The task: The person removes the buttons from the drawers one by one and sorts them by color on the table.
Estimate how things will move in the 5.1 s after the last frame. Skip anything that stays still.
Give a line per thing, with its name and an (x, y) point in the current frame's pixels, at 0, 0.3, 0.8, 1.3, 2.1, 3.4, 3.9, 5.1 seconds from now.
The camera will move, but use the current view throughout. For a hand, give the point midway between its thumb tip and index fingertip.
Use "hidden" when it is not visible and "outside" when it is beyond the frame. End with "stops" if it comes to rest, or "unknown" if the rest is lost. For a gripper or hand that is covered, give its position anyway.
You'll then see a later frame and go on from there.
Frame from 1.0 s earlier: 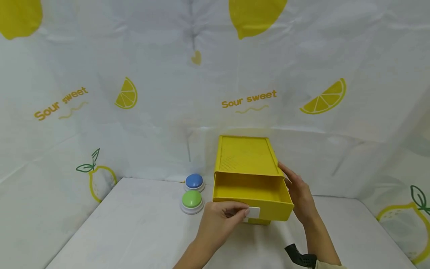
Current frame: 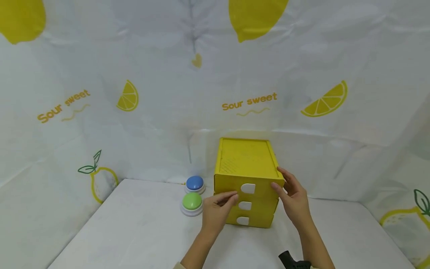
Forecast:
yellow drawer with white handle: (247, 205) (247, 205) (247, 208) (248, 218) (249, 225) stops
pink button with white base: hidden hidden hidden (262, 220) (262, 220) (263, 226) (262, 224) (196, 204)
left hand: (245, 195) (246, 204) (249, 210) (250, 229) (255, 233) (273, 225) (271, 225) (195, 200)

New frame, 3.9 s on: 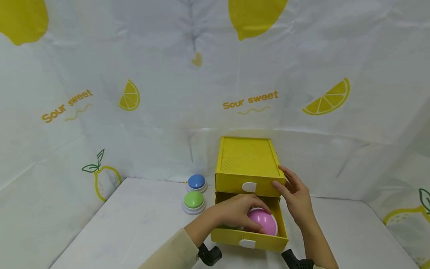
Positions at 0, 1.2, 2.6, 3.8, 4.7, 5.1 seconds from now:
pink button with white base: (262, 223) (196, 203) (188, 225) stops
green button with white base: (228, 218) (228, 218) (228, 218) (229, 220) (249, 222) (248, 223)
left hand: (272, 223) (196, 199) (197, 225) (245, 215) (259, 220) (259, 222)

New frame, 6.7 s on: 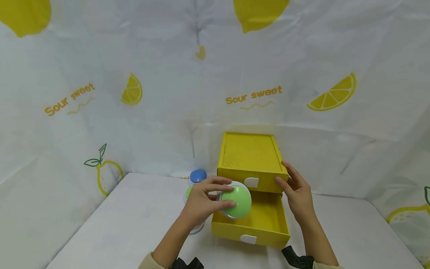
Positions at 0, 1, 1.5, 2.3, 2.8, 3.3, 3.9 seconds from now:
green button with white base: (235, 200) (178, 181) (173, 187) (173, 193) stops
left hand: (239, 198) (177, 178) (173, 183) (174, 192) (178, 193) (181, 193) (182, 181)

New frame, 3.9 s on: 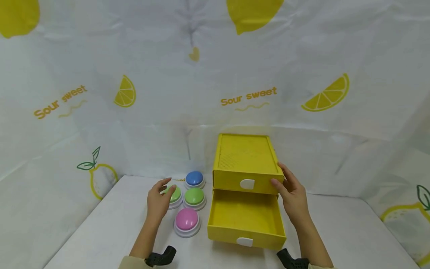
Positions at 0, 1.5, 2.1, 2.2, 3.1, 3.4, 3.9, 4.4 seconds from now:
yellow drawer with white handle: (247, 221) (247, 221) (247, 219) (247, 219) (246, 211) (246, 207) (246, 201) (245, 201)
left hand: (178, 184) (249, 245) (249, 238) (249, 236) (247, 220) (248, 209) (247, 200) (242, 213)

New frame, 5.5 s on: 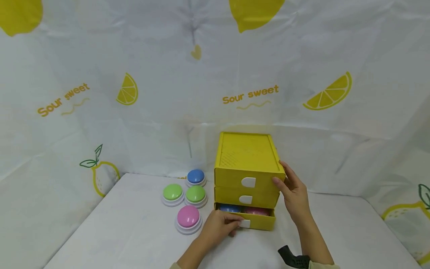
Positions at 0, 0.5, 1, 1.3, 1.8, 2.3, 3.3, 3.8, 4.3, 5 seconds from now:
yellow drawer with white handle: (245, 219) (246, 225) (246, 231) stops
pink button with white base: (256, 212) (256, 212) (256, 212) (256, 212) (256, 212) (256, 212) (263, 234) (261, 233) (259, 225) (233, 219)
left hand: (248, 224) (248, 236) (248, 248) (249, 255) (254, 246) (268, 232) (270, 235) (271, 234) (265, 226) (238, 219)

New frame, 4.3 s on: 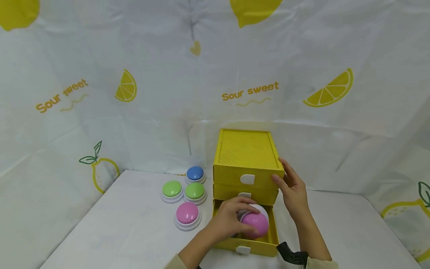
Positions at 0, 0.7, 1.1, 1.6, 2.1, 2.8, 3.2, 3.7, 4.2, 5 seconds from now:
pink button with white base: (254, 222) (229, 215) (204, 210) (179, 203) (163, 201) (161, 211) stops
left hand: (264, 223) (236, 216) (209, 210) (186, 202) (168, 198) (164, 203) (164, 203) (170, 208) (171, 208) (208, 209)

